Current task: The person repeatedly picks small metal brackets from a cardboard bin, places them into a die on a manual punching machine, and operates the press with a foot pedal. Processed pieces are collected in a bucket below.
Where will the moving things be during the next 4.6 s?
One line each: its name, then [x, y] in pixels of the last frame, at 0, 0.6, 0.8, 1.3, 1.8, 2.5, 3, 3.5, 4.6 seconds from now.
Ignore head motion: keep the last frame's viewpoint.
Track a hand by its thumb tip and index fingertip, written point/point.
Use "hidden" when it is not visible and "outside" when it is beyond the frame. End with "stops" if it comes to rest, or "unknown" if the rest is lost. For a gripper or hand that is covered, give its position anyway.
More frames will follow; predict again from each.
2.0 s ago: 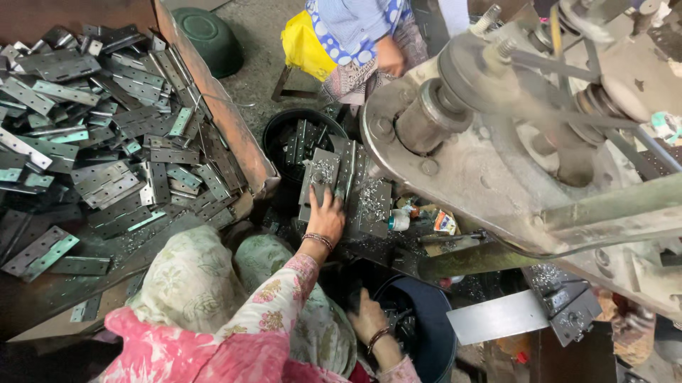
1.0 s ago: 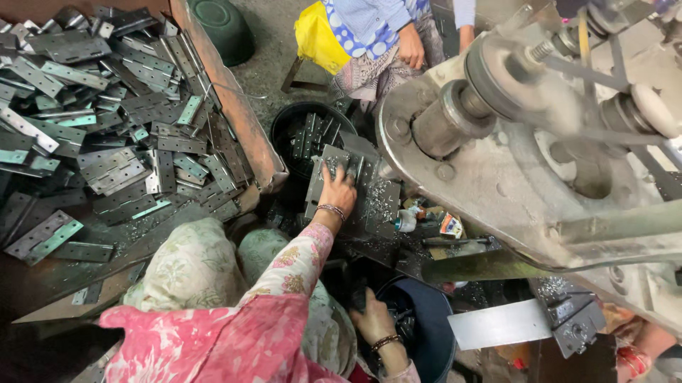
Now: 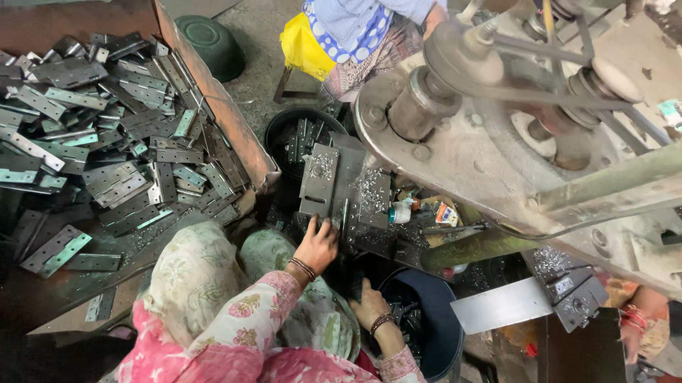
dark green lever handle: [356, 287] [360, 288] [360, 288] [350, 289] [357, 295] [349, 305] [350, 307] [365, 290] [383, 295]
steel hinge bracket: [344, 218] [374, 207] [346, 201] [341, 194] [344, 192] [350, 179] [356, 171] hidden hidden
steel hinge bracket: [115, 183] [115, 183] [115, 183] [115, 183] [115, 183] [115, 183] [115, 183] [115, 183] [118, 199]
left hand: [333, 246]/[333, 234] [350, 201]/[351, 193] [331, 203]/[328, 189] [339, 220]/[333, 213] [340, 215]/[336, 209] [344, 202]/[342, 198] [351, 192]/[348, 187] [284, 205]/[280, 198] [152, 193]/[136, 180]
right hand: [351, 300]/[367, 277] [380, 219]/[388, 212] [360, 224]/[363, 211] [348, 305]/[361, 276] [350, 312]/[361, 289] [344, 313]/[359, 289] [344, 311]/[360, 287] [360, 310]/[373, 287] [377, 312]/[389, 287]

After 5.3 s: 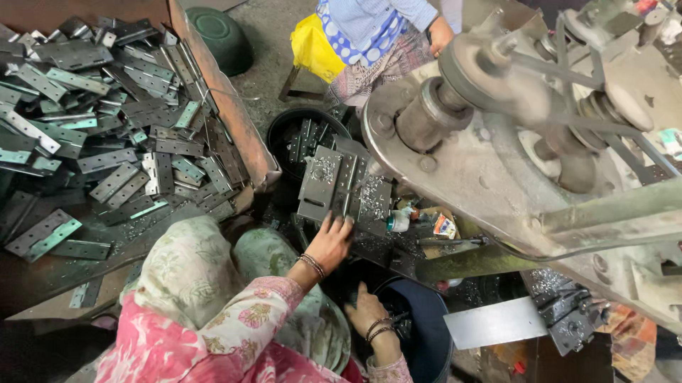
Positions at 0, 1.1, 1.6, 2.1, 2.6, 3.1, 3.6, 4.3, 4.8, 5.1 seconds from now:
dark green lever handle: [353, 296] [358, 301] [357, 301] [356, 305] [346, 309] [349, 296] [351, 295] [354, 293] [353, 301] [341, 300]
steel hinge bracket: [347, 191] [354, 175] [356, 168] [355, 178] [354, 176] [340, 223] [374, 228] [347, 199] stops
left hand: [346, 246]/[347, 232] [346, 223]/[341, 216] [346, 209]/[342, 203] [350, 200]/[347, 194] [349, 198]/[346, 193] [328, 254]/[328, 241] [346, 219]/[348, 209] [344, 226]/[338, 218] stops
right hand: [347, 307]/[363, 283] [350, 316]/[363, 292] [350, 317]/[363, 293] [348, 322]/[361, 298] [339, 320]/[356, 295] [341, 311]/[358, 286] [380, 237]/[387, 228] [346, 304]/[363, 273] [346, 314]/[363, 283] [332, 312]/[352, 286]

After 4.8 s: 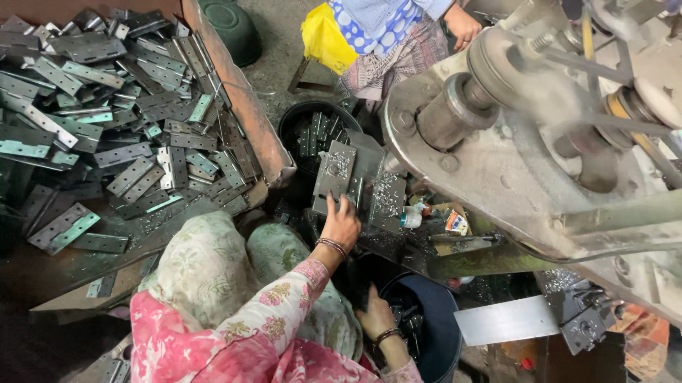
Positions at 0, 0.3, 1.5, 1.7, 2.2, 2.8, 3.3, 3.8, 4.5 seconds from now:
dark green lever handle: [361, 296] [350, 294] [362, 297] [347, 298] [375, 281] [396, 299] [389, 296] [359, 284] [356, 289]
steel hinge bracket: [357, 196] [358, 192] [363, 172] [366, 168] hidden hidden hidden hidden hidden
steel hinge bracket: [135, 179] [135, 179] [135, 179] [135, 179] [135, 179] [116, 200] [117, 201] [281, 187] [355, 188]
left hand: [356, 226]/[351, 217] [352, 224]/[347, 213] [360, 193]/[356, 187] [363, 191]/[359, 184] [283, 176]/[279, 169] [157, 200]/[140, 177] [141, 213]/[132, 190] [270, 176]/[265, 156] [346, 244]/[343, 229]
right hand: [355, 309]/[371, 278] [341, 307]/[360, 281] [354, 311]/[368, 288] [342, 305]/[360, 284] [369, 299]/[381, 281] [384, 310]/[399, 285] [384, 314]/[398, 294] [354, 301]/[369, 286] [349, 305]/[368, 277]

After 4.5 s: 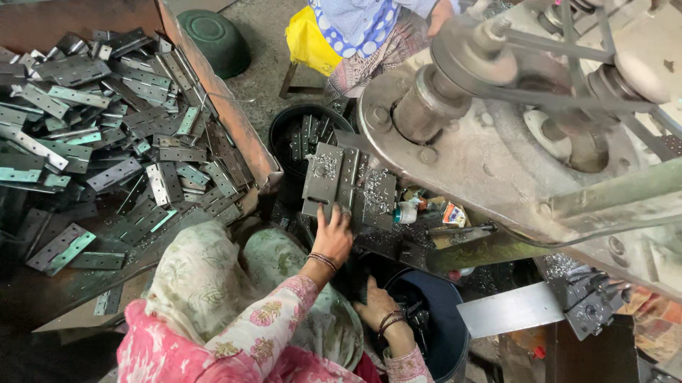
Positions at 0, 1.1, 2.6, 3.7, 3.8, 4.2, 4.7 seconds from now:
steel hinge bracket: [351, 186] [357, 164] [350, 218] [351, 204] [352, 198] [352, 192] [352, 191]
left hand: [347, 243]/[343, 228] [350, 209]/[347, 203] [339, 245]/[338, 233] [348, 231]/[345, 218] [350, 229]/[346, 219] [352, 221]/[348, 212] [353, 227]/[350, 218]
right hand: [355, 304]/[372, 275] [356, 309]/[372, 283] [358, 299]/[373, 277] [360, 247]/[364, 230] [366, 271]/[373, 248] [354, 311]/[370, 287] [349, 306]/[365, 279]

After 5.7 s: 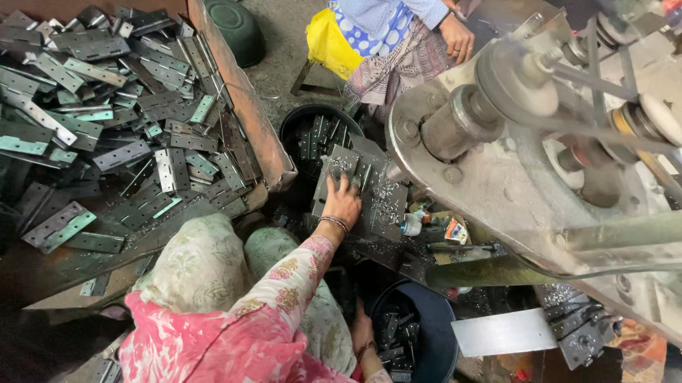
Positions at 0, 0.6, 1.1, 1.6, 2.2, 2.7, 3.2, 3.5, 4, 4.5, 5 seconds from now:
dark green lever handle: [347, 305] [347, 306] [374, 285] [391, 306] [372, 289] [357, 287] [355, 293] [346, 300] [349, 302] stops
steel hinge bracket: hidden hidden hidden hidden [210, 176] [356, 191] [360, 175] [361, 169] [367, 159] [361, 178] [366, 173]
left hand: [359, 204]/[354, 198] [361, 201]/[357, 194] [248, 172]/[241, 167] [154, 195]/[141, 175] [190, 178]/[179, 157] [353, 246]/[355, 233] [347, 223]/[342, 214] [346, 223]/[342, 214] [351, 209]/[348, 201] [358, 197]/[354, 192] [360, 190]/[358, 185]
right hand: [344, 315]/[360, 292] [336, 315]/[357, 292] [370, 304]/[382, 285] [386, 324]/[395, 298] [368, 309]/[382, 289] [352, 300]/[367, 281] [348, 308]/[366, 285] [341, 311]/[359, 288] [345, 312]/[363, 289] stops

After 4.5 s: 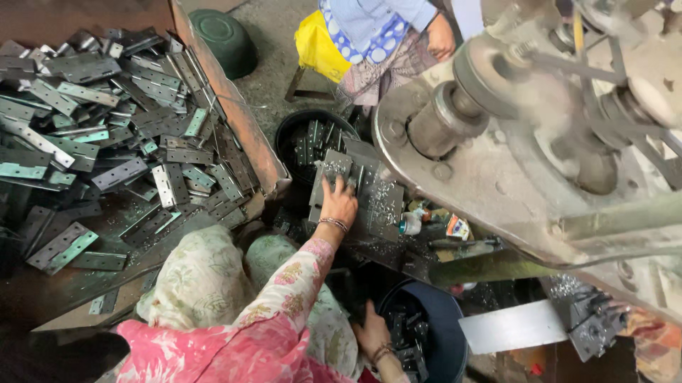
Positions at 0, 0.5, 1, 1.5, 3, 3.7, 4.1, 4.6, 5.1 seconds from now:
dark green lever handle: [358, 310] [360, 306] [352, 307] [360, 292] [365, 288] [357, 306] [367, 300] [368, 301] [368, 305]
steel hinge bracket: [359, 181] [363, 175] [365, 173] [351, 224] [353, 206] [359, 191] [359, 191] [360, 185] [363, 178]
left hand: [357, 200]/[353, 195] [359, 193]/[356, 188] [356, 191]/[355, 185] [335, 247]/[335, 236] [348, 234]/[345, 222] [354, 218]/[350, 211] [356, 216]/[351, 209] [357, 211]/[353, 204] [361, 197]/[357, 193]
right hand: [355, 319]/[370, 294] [356, 317]/[370, 295] [346, 316]/[364, 293] [353, 306]/[370, 284] [362, 294]/[373, 270] [354, 317]/[371, 293] [361, 315]/[374, 292] [361, 315]/[374, 292] [360, 321]/[373, 296]

